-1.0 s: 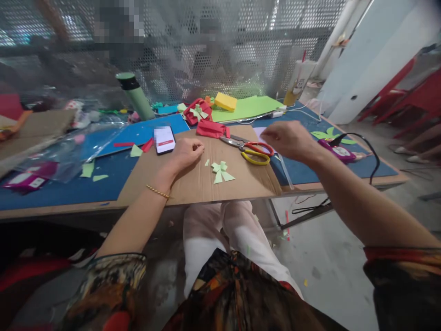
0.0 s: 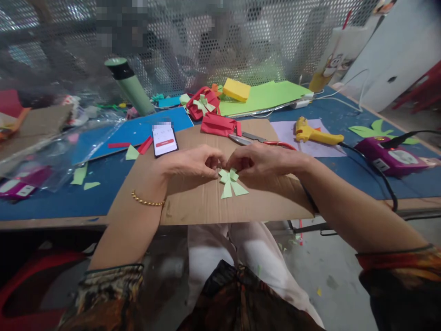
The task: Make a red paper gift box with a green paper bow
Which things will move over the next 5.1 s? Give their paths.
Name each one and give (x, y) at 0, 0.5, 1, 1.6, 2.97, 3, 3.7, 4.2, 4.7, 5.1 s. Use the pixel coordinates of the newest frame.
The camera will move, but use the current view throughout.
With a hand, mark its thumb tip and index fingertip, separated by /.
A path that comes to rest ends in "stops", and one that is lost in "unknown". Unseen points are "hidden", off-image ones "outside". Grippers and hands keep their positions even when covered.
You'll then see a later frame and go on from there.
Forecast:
yellow hot glue gun: (314, 134) (314, 134) (314, 134) (314, 134) (314, 134) (314, 134) (314, 134) (314, 134) (314, 134) (301, 131)
light green paper bow: (231, 181) (227, 175) (229, 160) (224, 168) stops
red paper gift box: (220, 126) (220, 126) (220, 126) (220, 126) (230, 133) (230, 133) (231, 142) (231, 142) (224, 134) (221, 130)
left hand: (219, 177)/(221, 172) (218, 169)/(221, 167) (222, 157)/(221, 151) (207, 152)/(216, 143) (223, 128)/(222, 122) (224, 131)/(224, 124) (226, 126)/(229, 131) (225, 129)/(228, 131) (218, 122)/(216, 123) (215, 116)/(213, 120)
right hand: (242, 173)/(230, 173) (239, 167)/(230, 167) (242, 158)/(226, 146) (238, 134)/(240, 143) (245, 110)/(243, 127) (244, 111)/(243, 130) (241, 126)/(244, 132) (242, 121)/(244, 130) (276, 82)/(266, 89) (307, 140)/(307, 135)

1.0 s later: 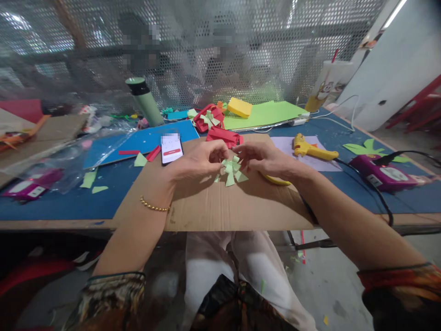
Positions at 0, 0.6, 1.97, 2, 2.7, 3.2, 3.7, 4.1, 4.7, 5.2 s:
yellow hot glue gun: (310, 150) (310, 150) (310, 150) (310, 150) (310, 150) (310, 150) (310, 150) (300, 145) (281, 121) (247, 142)
light green paper bow: (233, 170) (227, 177) stops
red paper gift box: (224, 137) (224, 137) (234, 145) (234, 145) (234, 153) (235, 153) (228, 146) (226, 142) (224, 139) (219, 139)
left hand: (226, 167)/(226, 161) (212, 162)/(220, 154) (228, 141)/(227, 135) (228, 143)/(228, 137) (231, 139)/(233, 143) (229, 141)/(232, 143) (223, 135)/(221, 136) (221, 129)/(218, 133) (217, 126)/(216, 133) (213, 127)/(210, 134)
right hand: (244, 168)/(230, 157) (241, 146)/(243, 154) (248, 125)/(246, 140) (247, 126)/(246, 143) (244, 140)/(247, 145) (246, 135)/(246, 143) (276, 105)/(267, 109) (306, 154)/(305, 150) (276, 134)/(280, 139) (247, 157)/(250, 157)

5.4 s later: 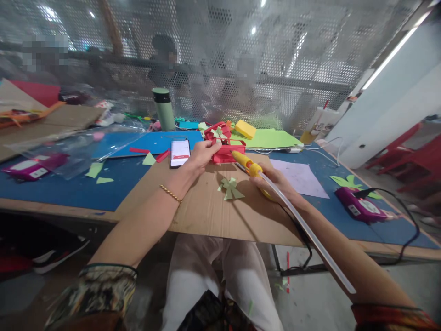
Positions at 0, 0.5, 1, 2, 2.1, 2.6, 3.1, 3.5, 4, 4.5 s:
yellow hot glue gun: (247, 164) (245, 166) (248, 164) (248, 164) (249, 164) (291, 165) (294, 170) stops
light green paper bow: (230, 188) (230, 188) (230, 188) (230, 188) (230, 188) (230, 188) (230, 188) (229, 188) (234, 167) (237, 163)
red paper gift box: (227, 153) (229, 154) (228, 153) (227, 153) (227, 153) (228, 152) (228, 152) (228, 152) (232, 154) (234, 159)
right hand: (246, 178)/(253, 179) (245, 178)/(254, 179) (246, 178)/(255, 178) (246, 176)/(256, 178) (246, 177)/(255, 178) (291, 171)/(292, 170) (240, 177)/(241, 182) (232, 183)/(236, 185) (235, 164)/(241, 170) (236, 160)/(240, 166)

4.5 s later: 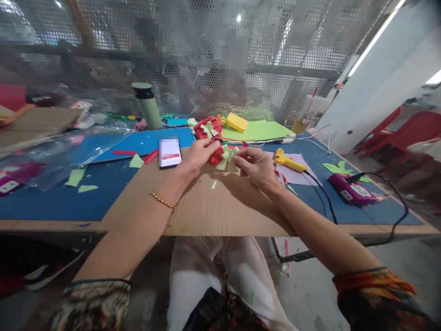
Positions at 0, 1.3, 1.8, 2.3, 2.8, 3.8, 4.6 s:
right hand: (228, 156)/(233, 161) (230, 157)/(234, 162) (230, 157)/(235, 163) (229, 156)/(239, 156) (236, 149)/(238, 146) (236, 153)/(238, 156) (231, 156)/(239, 140)

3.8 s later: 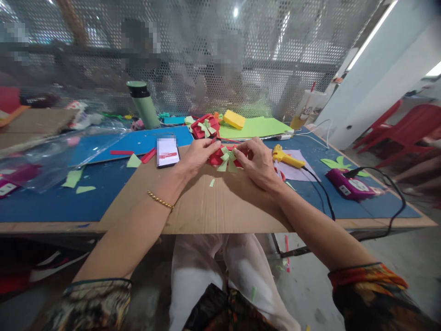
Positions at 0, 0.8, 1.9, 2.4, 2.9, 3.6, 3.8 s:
right hand: (234, 150)/(236, 153) (228, 154)/(236, 137) (229, 152)/(236, 138) (227, 150)/(236, 138) (230, 151)/(235, 139) stops

